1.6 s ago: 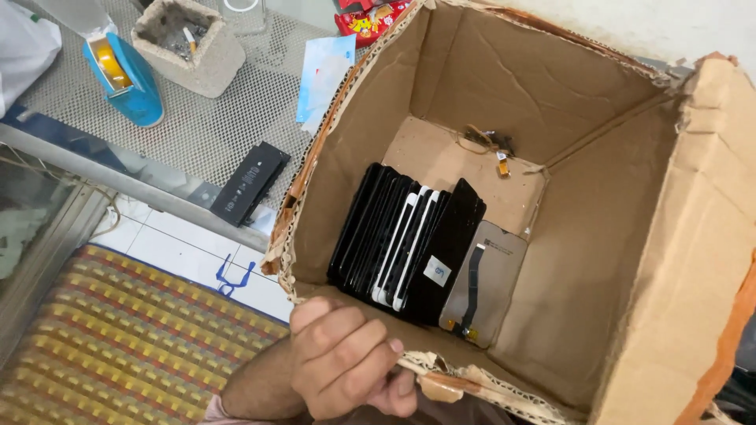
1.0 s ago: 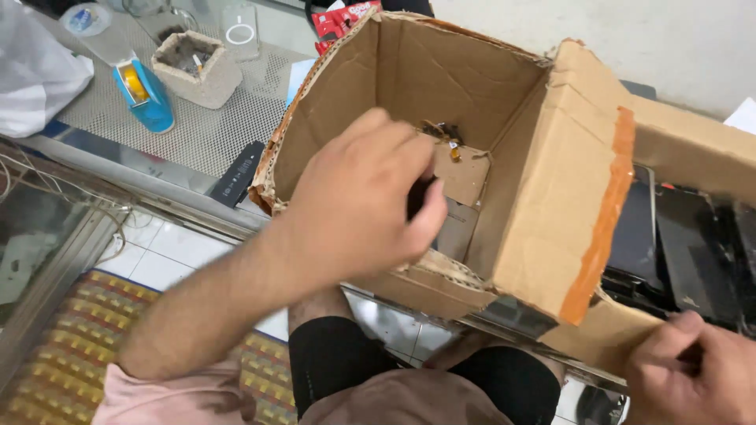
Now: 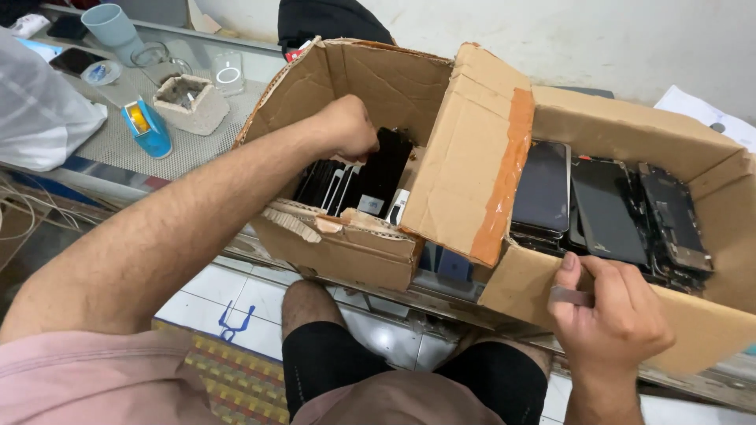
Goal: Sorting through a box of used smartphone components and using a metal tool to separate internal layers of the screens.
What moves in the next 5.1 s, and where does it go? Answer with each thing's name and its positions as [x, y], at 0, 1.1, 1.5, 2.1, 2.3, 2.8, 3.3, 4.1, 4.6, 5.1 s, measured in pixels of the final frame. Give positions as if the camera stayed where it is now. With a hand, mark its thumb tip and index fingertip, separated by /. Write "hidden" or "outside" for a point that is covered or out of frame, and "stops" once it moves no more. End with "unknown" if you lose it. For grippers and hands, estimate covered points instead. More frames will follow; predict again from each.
phone screen with long straight orange flex cable: [380, 175] [476, 130] [480, 133] [538, 154] [591, 211] outside [752, 193] [603, 230] [621, 210] [555, 191]
flat metal pry tool: [571, 296] [576, 298] [574, 299] [657, 294] [700, 291] outside outside [715, 287] [706, 233] [645, 179]
left hand: [374, 148]/[367, 155] [401, 221]/[397, 209] [416, 211]/[401, 207] [459, 258]/[449, 234] [525, 310]/[522, 274] [420, 202]/[386, 184] [593, 295]/[601, 274] [602, 274]/[601, 270] [521, 227]/[503, 195] [418, 167]/[361, 170]
right hand: [583, 254]/[582, 266] [588, 258]/[585, 271] [586, 259]/[586, 267] [605, 264]/[600, 237] [629, 260]/[602, 230] outside outside [676, 262]/[656, 241] [694, 234]/[661, 214] [595, 191]/[588, 197]

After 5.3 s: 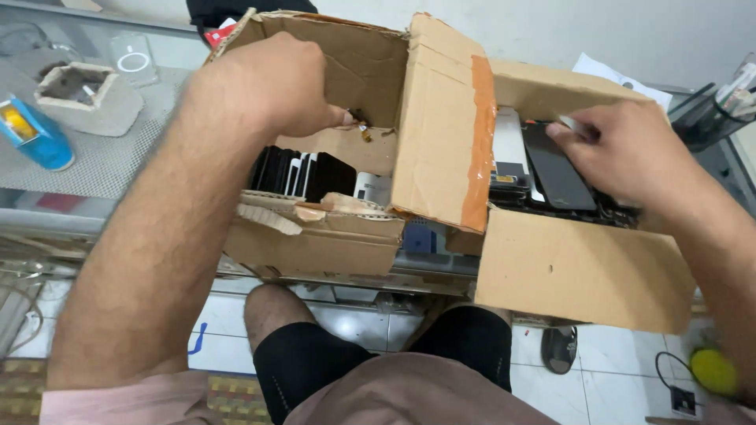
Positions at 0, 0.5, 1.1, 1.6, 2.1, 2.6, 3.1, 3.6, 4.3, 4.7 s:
phone screen with black and orange flex cable: [333, 177] [333, 177] [333, 177] [325, 177] [328, 176] [326, 175] [334, 180] [334, 184] [341, 160] outside
flat metal pry tool: [576, 126] [555, 221] [399, 81] [401, 90] [395, 95] [577, 215] hidden hidden [580, 155] [605, 144]
left hand: [354, 119]/[298, 106] [362, 186]/[339, 161] [342, 183]/[361, 149] [327, 162]/[337, 140] [331, 164]/[344, 138] [347, 171]/[343, 152] [350, 176]/[337, 144] [337, 176]/[335, 141] [340, 140]/[322, 135] [379, 3]/[376, 18]
right hand: [549, 136]/[582, 154] [523, 213]/[527, 197] [418, 86]/[398, 66] [425, 98]/[420, 90] [421, 94]/[419, 77] [513, 189]/[514, 204] unknown

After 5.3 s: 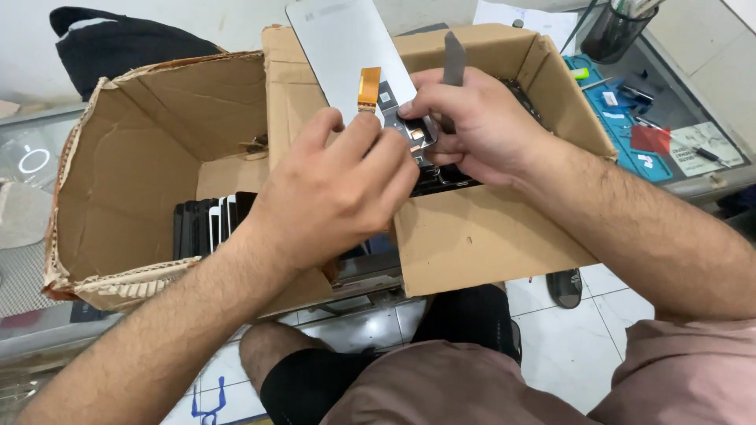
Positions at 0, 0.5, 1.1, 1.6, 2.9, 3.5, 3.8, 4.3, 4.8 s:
phone screen with black and orange flex cable: [358, 73] [395, 46] [379, 53] [375, 53] [368, 45] [394, 54] [400, 62] [462, 86] [413, 129]
flat metal pry tool: [452, 68] [471, 81] [465, 104] [468, 98] [431, 213] [475, 88] [477, 47] [513, 39] [442, 79]
left hand: [389, 146]/[378, 172] [358, 82]/[347, 37] [364, 111]/[370, 70] [356, 112]/[363, 76] [346, 96]/[339, 63] [369, 117]/[375, 90] [375, 115]/[382, 71] [302, 213]/[281, 160] [297, 215]/[278, 164]
right hand: [403, 108]/[422, 114] [417, 101]/[397, 80] [412, 137]/[397, 91] [411, 117]/[409, 61] [403, 171]/[391, 163] [419, 75]/[431, 61] [403, 80]/[401, 74] [469, 86]/[467, 78] [415, 124]/[415, 119]

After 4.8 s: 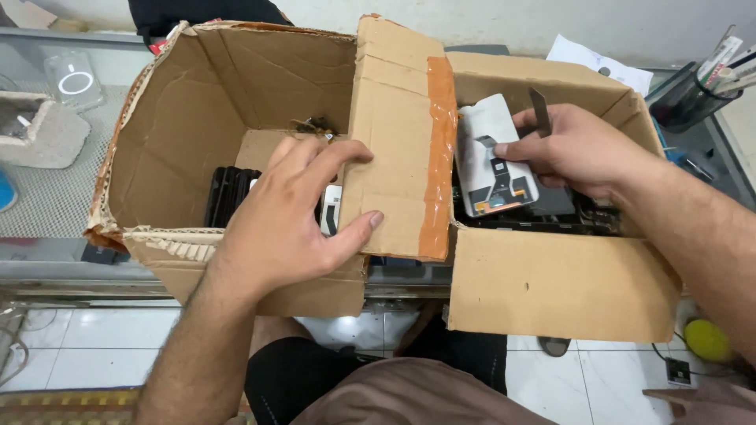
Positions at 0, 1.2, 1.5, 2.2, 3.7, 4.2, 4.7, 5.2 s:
phone screen with bent orange flex cable and green board: hidden [231, 193] [231, 193] [288, 208] [344, 187] [432, 104] [412, 93] [457, 91]
flat metal pry tool: [540, 113] [555, 230] [554, 226] [530, 219] [561, 128] [587, 98] [613, 119] [510, 146]
left hand: [374, 220]/[365, 162] [243, 243]/[224, 241] [251, 222]/[233, 227] [296, 179]/[293, 172] [345, 239]/[323, 250] [317, 178]/[303, 87] [370, 70]/[366, 48] [426, 90]/[415, 89]
right hand: [496, 150]/[496, 145] [511, 213]/[511, 202] [510, 212]/[508, 201] [494, 211]/[491, 202] [493, 131]/[463, 132] [503, 111]/[511, 108] [528, 140]/[515, 119] [439, 146]/[465, 134]

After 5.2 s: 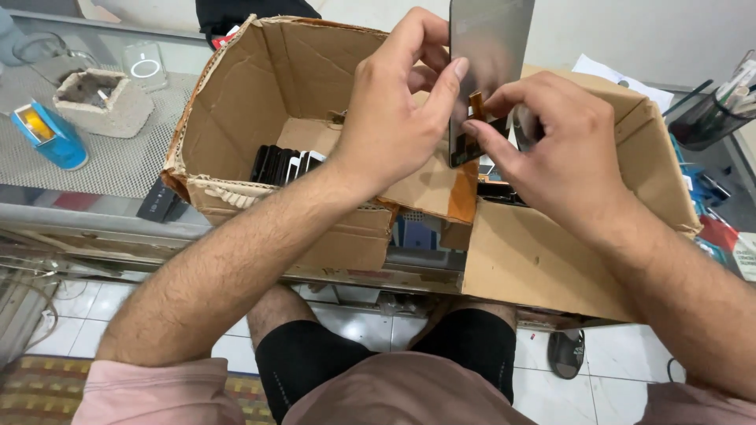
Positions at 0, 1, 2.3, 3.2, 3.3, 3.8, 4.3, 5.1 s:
phone screen with bent orange flex cable and green board: [487, 65] [502, 63] [491, 64] [494, 57] [488, 66] [560, 83] [515, 138] [495, 142]
flat metal pry tool: [528, 124] hidden [482, 164] [591, 99] [604, 91] [677, 48] [585, 92] [537, 128]
left hand: [462, 63]/[453, 60] [453, 65]/[454, 67] [463, 96]/[459, 110] [467, 94]/[464, 102] [469, 83]/[483, 85] [471, 111]/[458, 68] [412, 158]/[417, 118] [358, 154]/[358, 138]
right hand: [467, 123]/[490, 112] [479, 165]/[481, 160] [491, 117]/[467, 109] [478, 103]/[487, 107] [462, 100]/[540, 69] [581, 68]/[580, 71] [537, 124]/[531, 117] [517, 149]/[526, 116]

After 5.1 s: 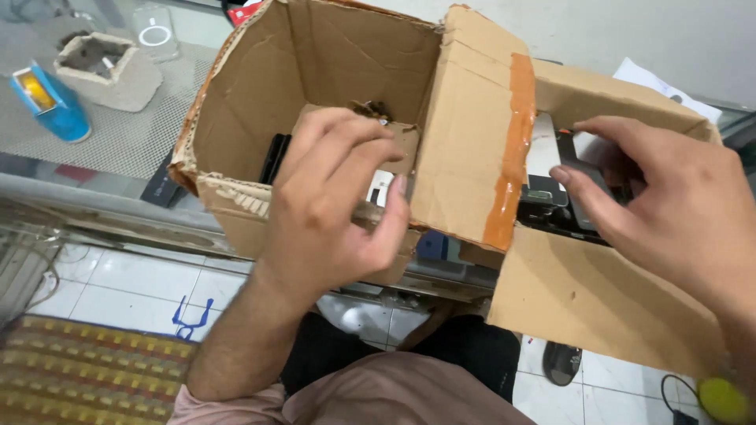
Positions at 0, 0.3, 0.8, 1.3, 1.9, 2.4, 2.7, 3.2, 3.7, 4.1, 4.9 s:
white-framed phone screen: [335, 164] [335, 164] [335, 164] [335, 164] hidden hidden hidden [342, 171] [339, 163] [341, 149] [623, 177]
flat metal pry tool: [594, 151] [573, 230] hidden hidden hidden [579, 206] [579, 211] [577, 216] [579, 213] [580, 215] [692, 213]
left hand: [395, 175]/[397, 157] [342, 177]/[319, 195] [339, 177]/[319, 203] [321, 167]/[307, 193] [380, 142]/[357, 153] [365, 159]/[356, 145] [364, 159]/[362, 138] [342, 170]/[351, 132] [341, 146]/[329, 132] [330, 108]/[329, 105] [588, 254]/[583, 248]
right hand: [567, 173]/[581, 135] [551, 244]/[561, 205] [624, 244]/[631, 234] [607, 215]/[604, 220] [600, 218]/[599, 220] [582, 208]/[583, 211] [580, 210]/[580, 217] [580, 216]/[581, 219] [583, 215]/[584, 220] [584, 219]/[586, 222] [652, 201]/[614, 224]

